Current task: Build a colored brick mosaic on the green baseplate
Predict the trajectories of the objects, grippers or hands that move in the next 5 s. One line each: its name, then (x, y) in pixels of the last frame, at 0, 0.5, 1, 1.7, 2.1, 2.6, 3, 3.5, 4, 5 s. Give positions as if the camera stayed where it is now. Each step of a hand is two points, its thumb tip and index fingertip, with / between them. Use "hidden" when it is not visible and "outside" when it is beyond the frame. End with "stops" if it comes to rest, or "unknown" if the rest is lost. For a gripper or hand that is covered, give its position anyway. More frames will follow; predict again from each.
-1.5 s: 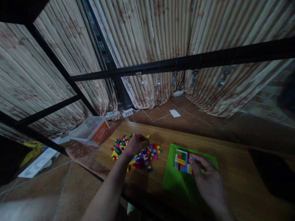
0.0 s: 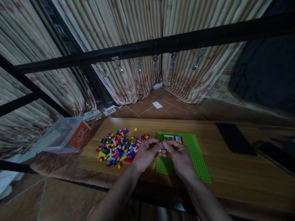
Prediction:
small pink-purple brick: (162, 145) (145, 144) (148, 146) (149, 148) (148, 146) (147, 145) (148, 148) hidden hidden hidden
left hand: (166, 144)/(163, 147) (149, 142)/(148, 145) (148, 144)/(148, 148) (151, 145)/(151, 148) (143, 143)/(143, 146) (149, 146)/(150, 147) (149, 148)/(150, 144) (150, 147)/(149, 140) (150, 146)/(151, 147) (153, 145)/(152, 145)
right hand: (163, 142)/(162, 145) (151, 148)/(151, 150) (150, 144)/(147, 147) (150, 144)/(150, 147) (149, 150)/(145, 150) (148, 144)/(147, 144) (149, 144)/(149, 145) stops

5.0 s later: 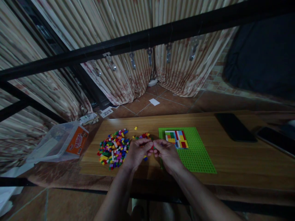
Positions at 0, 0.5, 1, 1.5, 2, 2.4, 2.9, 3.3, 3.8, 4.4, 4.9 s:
small red brick: (152, 147) (150, 143) hidden hidden hidden hidden (155, 152) (160, 145) (154, 147) hidden hidden
left hand: (156, 143)/(154, 143) (151, 141)/(152, 139) (156, 145)/(155, 143) (154, 145)/(155, 142) (153, 143)/(152, 139) (148, 136)/(153, 152) (153, 139)/(155, 154) (155, 140)/(158, 153) (133, 145)/(134, 148) (132, 152)/(134, 148) (110, 150)/(112, 145)
right hand: (152, 141)/(153, 144) (156, 140)/(155, 140) (152, 141)/(151, 146) (152, 143)/(151, 144) (153, 141)/(152, 142) (151, 141)/(149, 141) (154, 139)/(154, 148) (161, 139)/(157, 145) (155, 139)/(155, 139) (146, 139)/(145, 134) (151, 138)/(150, 135)

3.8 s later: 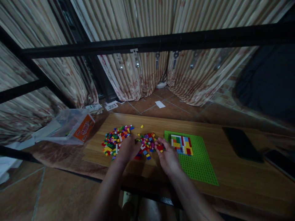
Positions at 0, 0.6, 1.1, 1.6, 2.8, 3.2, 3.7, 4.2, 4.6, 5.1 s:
left hand: (139, 142)/(139, 145) (137, 149)/(138, 145) (116, 142)/(118, 138) (125, 137)/(129, 137) (133, 137)/(134, 141) (136, 137)/(137, 140) (137, 139)/(139, 141) (151, 136)/(154, 133) (151, 137)/(154, 137) (150, 140)/(152, 139)
right hand: (162, 140)/(161, 140) (153, 138)/(151, 134) (158, 138)/(157, 136) (139, 165)/(137, 167) (142, 169)/(141, 175) (144, 169)/(142, 175) (147, 164)/(145, 169) (160, 151)/(157, 155) (168, 150)/(165, 154) (166, 150)/(162, 153)

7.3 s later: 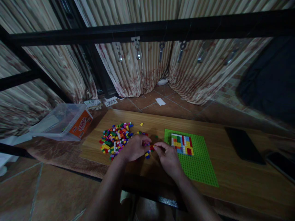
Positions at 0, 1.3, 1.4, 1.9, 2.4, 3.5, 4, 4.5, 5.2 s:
right hand: (155, 146)/(152, 147) (157, 149)/(155, 149) (157, 149)/(156, 149) (154, 150)/(153, 151) (155, 149)/(153, 149) (157, 144)/(156, 138) (159, 142)/(158, 138) (161, 142)/(159, 138) (156, 145)/(151, 141)

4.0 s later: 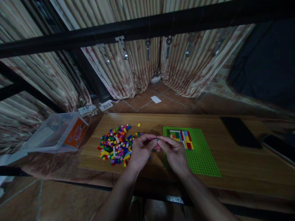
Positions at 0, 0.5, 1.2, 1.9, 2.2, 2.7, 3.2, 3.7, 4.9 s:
left hand: (160, 140)/(158, 139) (157, 140)/(156, 137) (138, 142)/(142, 139) (110, 134)/(111, 130) (105, 133)/(104, 131) (115, 129)/(119, 127) (103, 136)/(104, 136) (106, 166)/(104, 164) (105, 150)/(106, 146)
right hand: (158, 142)/(156, 137) (160, 141)/(158, 137) (156, 145)/(150, 141) (157, 145)/(151, 142) (158, 146)/(154, 144) (158, 148)/(155, 145) (158, 148)/(155, 145) (157, 150)/(155, 147) (152, 151)/(150, 148)

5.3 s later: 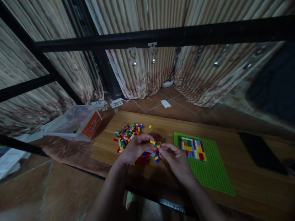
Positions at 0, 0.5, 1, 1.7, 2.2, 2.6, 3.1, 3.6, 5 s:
narrow yellow brick: (153, 142) (157, 144) (157, 145) (157, 145) (160, 147) (159, 146) (164, 147) (164, 149) (199, 151)
left hand: (158, 147)/(155, 142) (165, 150)/(161, 147) (164, 152)/(161, 152) (161, 147)/(158, 150) (163, 147)/(160, 148) (162, 147)/(160, 149) (165, 148)/(162, 149) (151, 145)/(151, 148) (183, 159)/(184, 153)
right hand: (160, 149)/(159, 148) (162, 149)/(160, 150) (162, 149)/(160, 152) (159, 151)/(157, 148) (164, 148)/(162, 148) (161, 149)/(159, 147) (165, 147)/(163, 148) (165, 150)/(161, 148) (202, 152)/(198, 151)

